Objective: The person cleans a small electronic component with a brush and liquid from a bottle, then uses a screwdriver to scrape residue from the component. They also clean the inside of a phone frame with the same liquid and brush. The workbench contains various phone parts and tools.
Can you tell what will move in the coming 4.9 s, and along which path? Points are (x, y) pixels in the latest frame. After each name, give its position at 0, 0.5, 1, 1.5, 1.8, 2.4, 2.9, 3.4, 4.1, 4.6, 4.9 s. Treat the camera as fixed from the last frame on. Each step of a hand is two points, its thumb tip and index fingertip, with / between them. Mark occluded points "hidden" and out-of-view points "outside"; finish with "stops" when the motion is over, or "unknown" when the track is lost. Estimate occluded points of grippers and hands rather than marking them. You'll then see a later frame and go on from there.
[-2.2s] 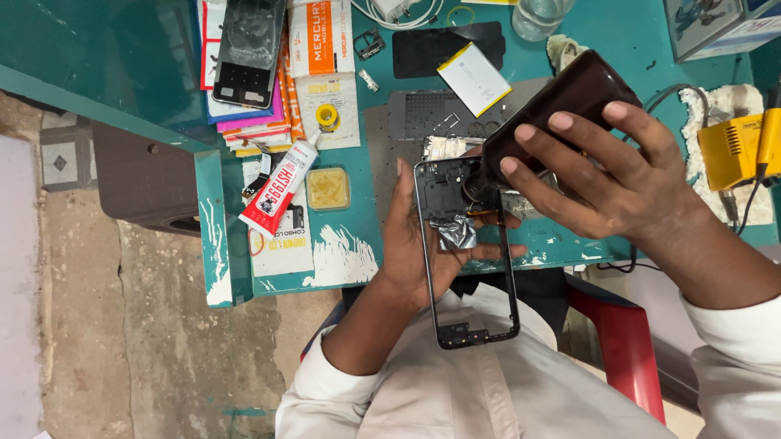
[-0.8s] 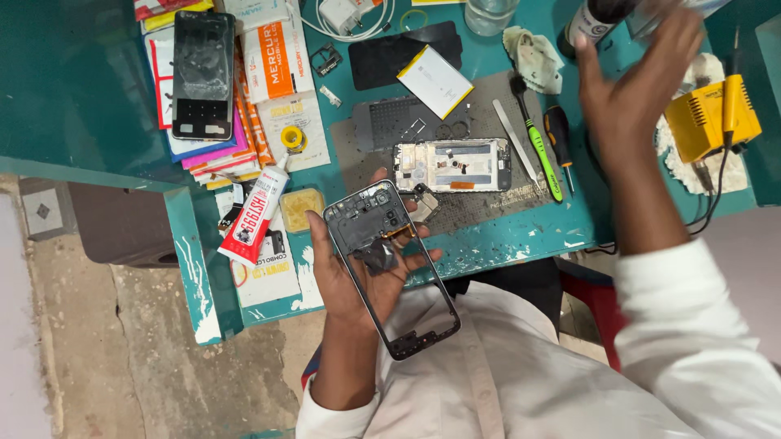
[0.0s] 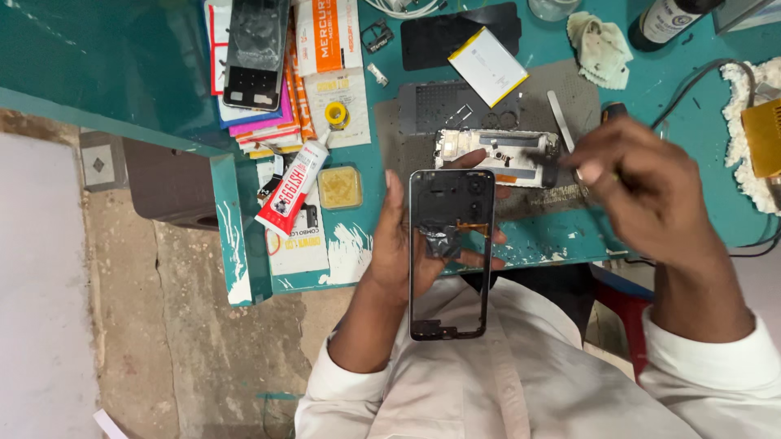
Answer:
black phone frame: (450, 254) (460, 265) (464, 270) (468, 272) (467, 272) (463, 268) (463, 260) (463, 260) (390, 157) (368, 147) (380, 145)
green and black toothbrush: (598, 165) (575, 199) (573, 217) (583, 194) (575, 187) (571, 182) (560, 181) (559, 184) (660, 195) (606, 94) (564, 112)
left hand: (384, 172)/(479, 157) (390, 180)/(500, 172) (388, 184)/(507, 181) (395, 187)/(513, 182) (397, 188)/(508, 186) (391, 185)/(503, 182) (403, 179)/(501, 178) (408, 178)/(505, 179) (373, 90)/(396, 89) (359, 107)/(330, 67) (378, 159)/(337, 115)
right hand: (583, 167)/(571, 168) (532, 222)/(519, 201) (532, 238)/(517, 223) (543, 246)/(538, 224) (529, 243)/(523, 218) (532, 222)/(526, 193) (520, 221)/(511, 198) (517, 215)/(508, 192) (666, 180)/(671, 160) (601, 105)/(606, 75) outside

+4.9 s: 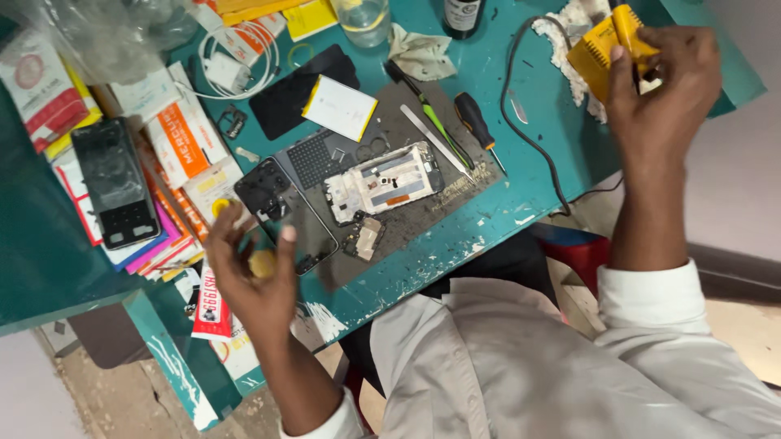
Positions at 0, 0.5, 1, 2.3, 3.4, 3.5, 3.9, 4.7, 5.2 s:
yellow-handled soldering iron: (627, 29) (625, 99) (405, 257) (427, 278) (428, 279) (428, 279) (430, 280) (426, 282) (419, 283)
small metal scalpel blade: (519, 110) (519, 110) (519, 110) (519, 110) (519, 105) (519, 105) (519, 101) (520, 93) (578, 167)
left hand: (290, 229)/(233, 209) (445, 275)/(439, 250) (409, 261)/(435, 252) (432, 282)/(459, 277) (431, 284)/(458, 279) (430, 283)/(459, 280) (431, 283)/(460, 279) (428, 285)/(457, 282) (421, 287)/(448, 284)
right hand: (625, 64)/(638, 41) (634, 148)/(643, 157) (530, 154)/(535, 160) (538, 84)/(540, 76) (551, 98)/(545, 91) (552, 99)/(544, 92) (545, 96)/(547, 89) (558, 110)/(534, 95) (593, 204)/(586, 176)

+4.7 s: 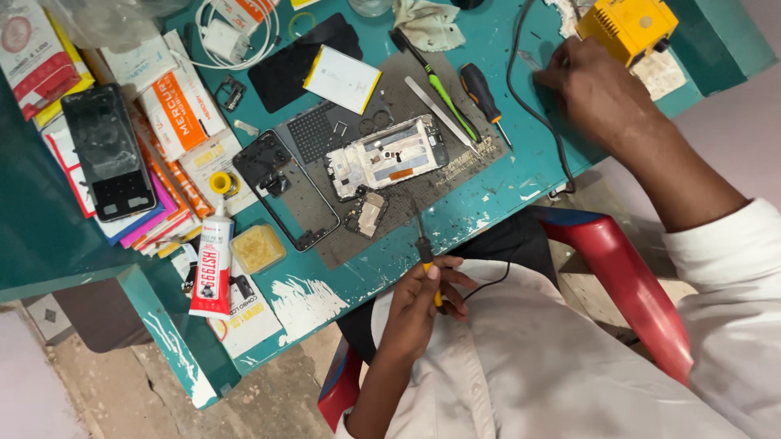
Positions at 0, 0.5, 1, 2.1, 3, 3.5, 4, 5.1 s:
yellow-handled soldering iron: (428, 262) (420, 264) (423, 271) (424, 275) (433, 279) (362, 243) (442, 260) (433, 296)
small metal scalpel blade: (530, 61) (583, 138) (580, 138) (583, 142) (614, 133) hidden hidden (474, 230)
left hand: (430, 266)/(459, 263) (422, 268)/(450, 265) (424, 276)/(452, 274) (426, 278)/(452, 276) (433, 278)/(462, 274) (364, 248)/(366, 244) (444, 269)/(445, 268) (439, 302)/(431, 304)
right hand: (562, 90)/(539, 74) (597, 184)/(590, 155) (585, 158)/(603, 151) (595, 153)/(613, 153) (625, 149)/(628, 143) unknown

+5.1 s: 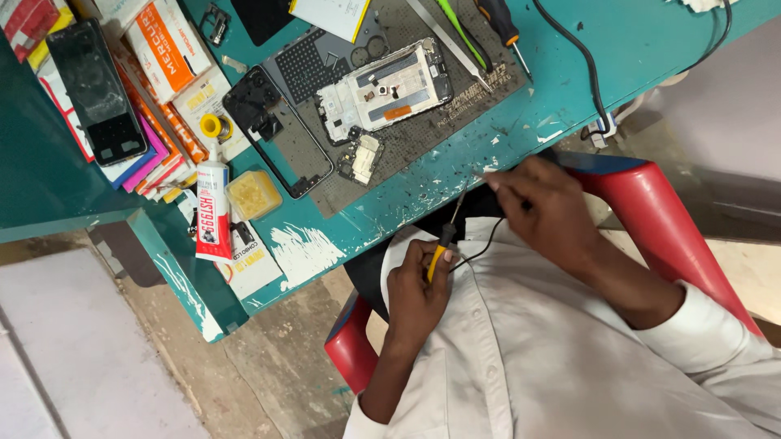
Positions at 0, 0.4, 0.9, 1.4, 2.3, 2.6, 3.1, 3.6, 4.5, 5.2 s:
left hand: (448, 252)/(441, 254) (447, 250)/(442, 255) (453, 253)/(441, 254) (451, 255)/(440, 255) (438, 251)/(445, 251) (437, 251)/(447, 251) (433, 249)/(451, 267) (451, 255)/(442, 259) (446, 258)/(439, 258) (440, 254)/(446, 268)

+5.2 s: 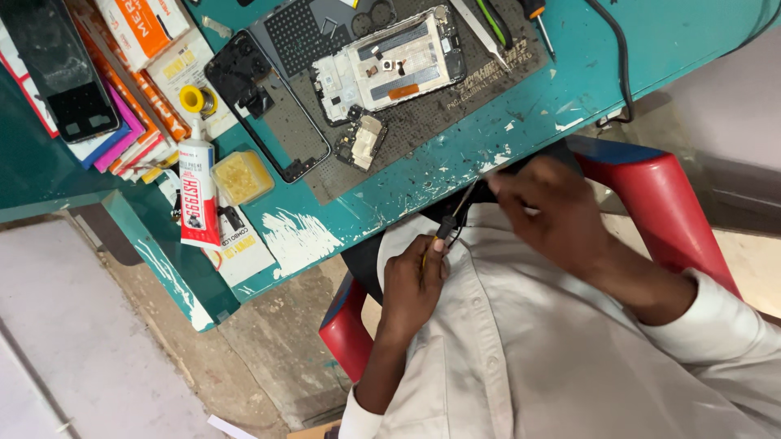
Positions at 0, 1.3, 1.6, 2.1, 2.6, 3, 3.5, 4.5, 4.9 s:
left hand: (439, 240)/(444, 253) (444, 247)/(434, 243) (437, 249)/(427, 245) (436, 248)/(428, 242) (440, 246)/(434, 241) (433, 242)/(433, 253) (433, 242)/(433, 258) (425, 237)/(437, 269) (435, 244)/(438, 260)

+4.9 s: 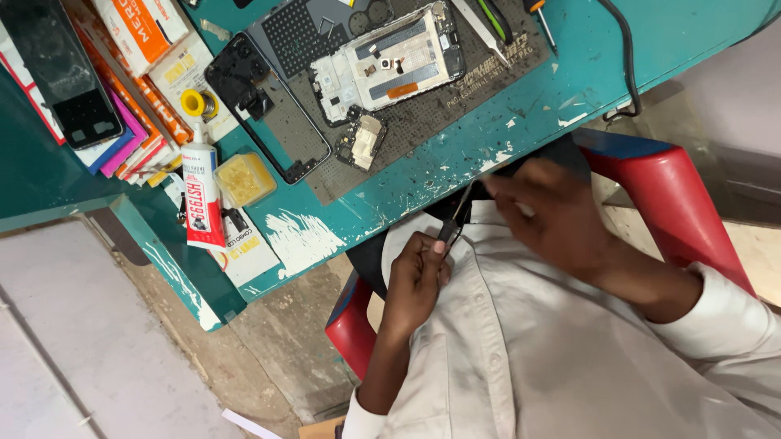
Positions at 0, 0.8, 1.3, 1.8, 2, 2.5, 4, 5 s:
yellow-handled soldering iron: (443, 240) (438, 239) (417, 238) (441, 183) (528, 164) (644, 80) (504, 92) (523, 166)
small metal scalpel blade: (476, 176) (483, 160) outside outside stops
small phone circuit board: (361, 139) (361, 139) (361, 139) (361, 139) (361, 139) (361, 139) (441, 189) (420, 152)
left hand: (439, 242)/(443, 258) (444, 246)/(428, 254) (425, 241)/(419, 235) (430, 182)/(453, 183) (533, 172)/(537, 133) (454, 157)/(421, 130) (454, 246)/(414, 168) (404, 182)/(395, 182)
right hand: (499, 196)/(485, 178) (494, 190)/(488, 181) outside (502, 326)/(491, 307) (547, 250)/(553, 193) (685, 112)/(651, 75) (485, 161)/(493, 108) (546, 175)/(518, 139)

